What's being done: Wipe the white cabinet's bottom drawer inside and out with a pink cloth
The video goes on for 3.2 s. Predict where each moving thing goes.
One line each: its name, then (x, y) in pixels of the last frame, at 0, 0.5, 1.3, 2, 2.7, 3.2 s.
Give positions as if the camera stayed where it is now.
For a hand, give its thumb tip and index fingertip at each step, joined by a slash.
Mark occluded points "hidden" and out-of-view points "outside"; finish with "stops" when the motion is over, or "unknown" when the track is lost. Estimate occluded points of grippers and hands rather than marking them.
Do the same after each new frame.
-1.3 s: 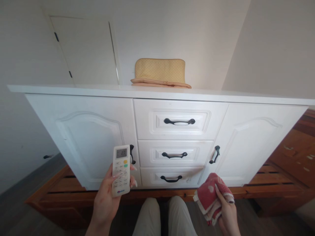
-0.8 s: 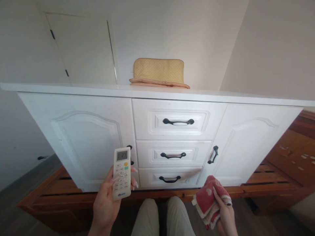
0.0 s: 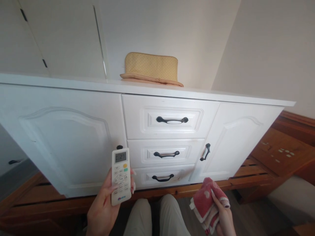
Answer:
pink and white cloth: (208, 203) (203, 204) (199, 205) (197, 205) stops
left hand: (117, 182)/(124, 166) (123, 181)/(127, 166) (122, 182)/(131, 171) (124, 180)/(131, 171) (128, 180)/(125, 165) (129, 181)/(124, 166)
right hand: (212, 193)/(213, 191) (207, 193)/(207, 190) (203, 195)/(203, 192) (200, 194)/(200, 191) unknown

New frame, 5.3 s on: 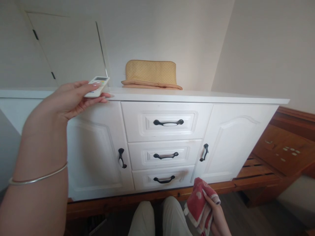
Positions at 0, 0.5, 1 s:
pink and white cloth: hidden (200, 206) (206, 193)
left hand: (99, 87)/(100, 88) (92, 79)/(77, 89) unknown

